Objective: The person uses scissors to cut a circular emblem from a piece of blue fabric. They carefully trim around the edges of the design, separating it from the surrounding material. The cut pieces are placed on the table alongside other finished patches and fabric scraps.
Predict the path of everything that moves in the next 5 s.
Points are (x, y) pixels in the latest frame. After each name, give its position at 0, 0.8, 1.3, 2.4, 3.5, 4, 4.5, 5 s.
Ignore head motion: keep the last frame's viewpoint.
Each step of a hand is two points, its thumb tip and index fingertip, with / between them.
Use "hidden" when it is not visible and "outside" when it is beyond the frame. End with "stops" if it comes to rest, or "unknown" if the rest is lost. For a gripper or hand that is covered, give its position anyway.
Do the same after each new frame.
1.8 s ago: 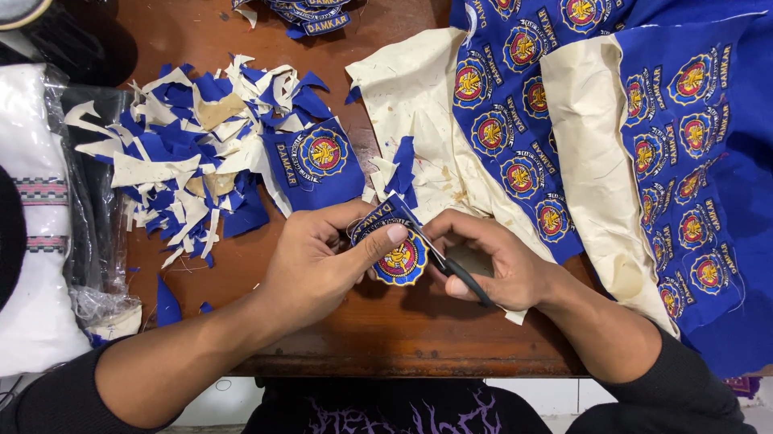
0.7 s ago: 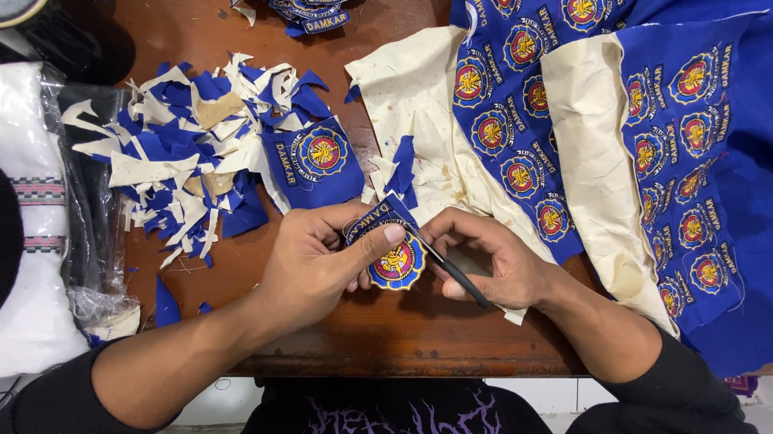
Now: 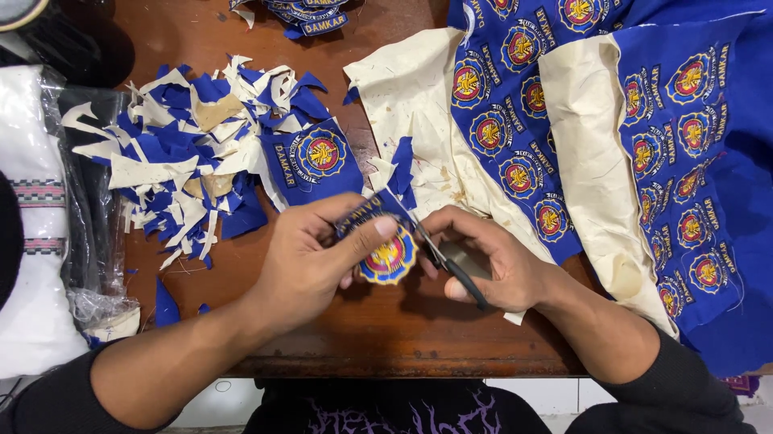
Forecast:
blue embroidered DAMKAR emblem patch: (382, 244) (369, 234) (378, 237) (403, 262) (409, 270) (405, 251) (392, 231) (385, 231)
black-handled scissors: (443, 260) (417, 238) hidden (427, 220) (427, 220) (427, 220) (427, 220) (428, 244)
left hand: (389, 224)/(386, 242) (374, 215)/(367, 239) (383, 222)/(375, 243) (410, 245)/(409, 238) (412, 247)/(406, 245) (406, 243)/(397, 243) (391, 222)/(382, 229) (386, 220)/(381, 221)
right hand: (450, 291)/(418, 245) (428, 241)/(405, 213) (430, 248)/(399, 222) (426, 249)/(423, 244) (425, 248)/(423, 243) (448, 226)/(440, 231) (434, 219)/(433, 223) (423, 253)/(419, 228)

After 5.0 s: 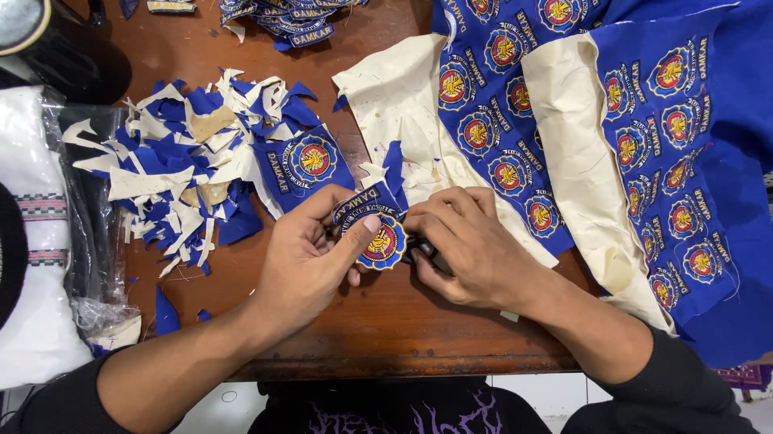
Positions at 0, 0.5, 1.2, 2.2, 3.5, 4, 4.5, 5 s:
blue embroidered DAMKAR emblem patch: (374, 231) (330, 202) (363, 225) (342, 225) (354, 234) stops
black-handled scissors: (417, 242) (402, 225) (419, 208) (419, 233) (410, 259) stops
left hand: (375, 221)/(371, 222) (322, 192)/(326, 189) (357, 215)/(349, 205) (364, 209)/(369, 199) (370, 219)/(379, 222) stops
right hand: (414, 252)/(410, 228) (412, 230)/(403, 202) (435, 209)/(427, 178) (425, 258)/(399, 230) (422, 290)/(393, 262) stops

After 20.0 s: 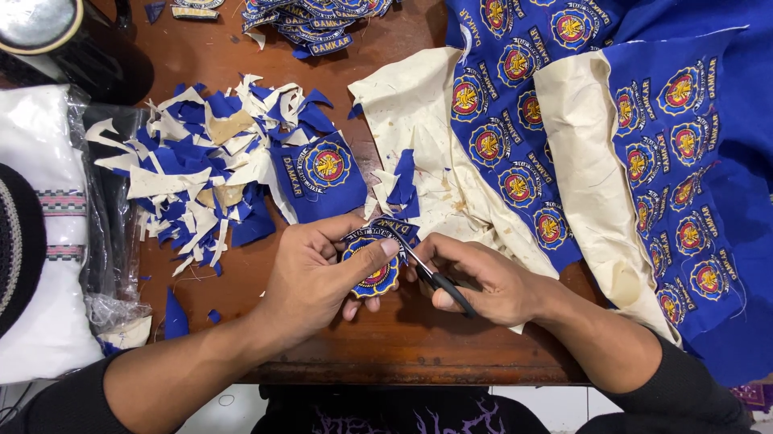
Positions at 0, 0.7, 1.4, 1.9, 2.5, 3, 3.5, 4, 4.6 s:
blue embroidered DAMKAR emblem patch: (372, 259) (374, 258) (385, 269) (385, 274) (387, 273) (385, 269) (393, 268) (405, 269) (404, 269)
left hand: (396, 244)/(400, 245) (392, 246)/(396, 246) (387, 245)/(392, 262) (391, 247)/(393, 269) (392, 249)/(395, 269) (391, 245)/(399, 268) (392, 247)/(401, 267) (395, 255)/(402, 277) (399, 255)/(406, 276)

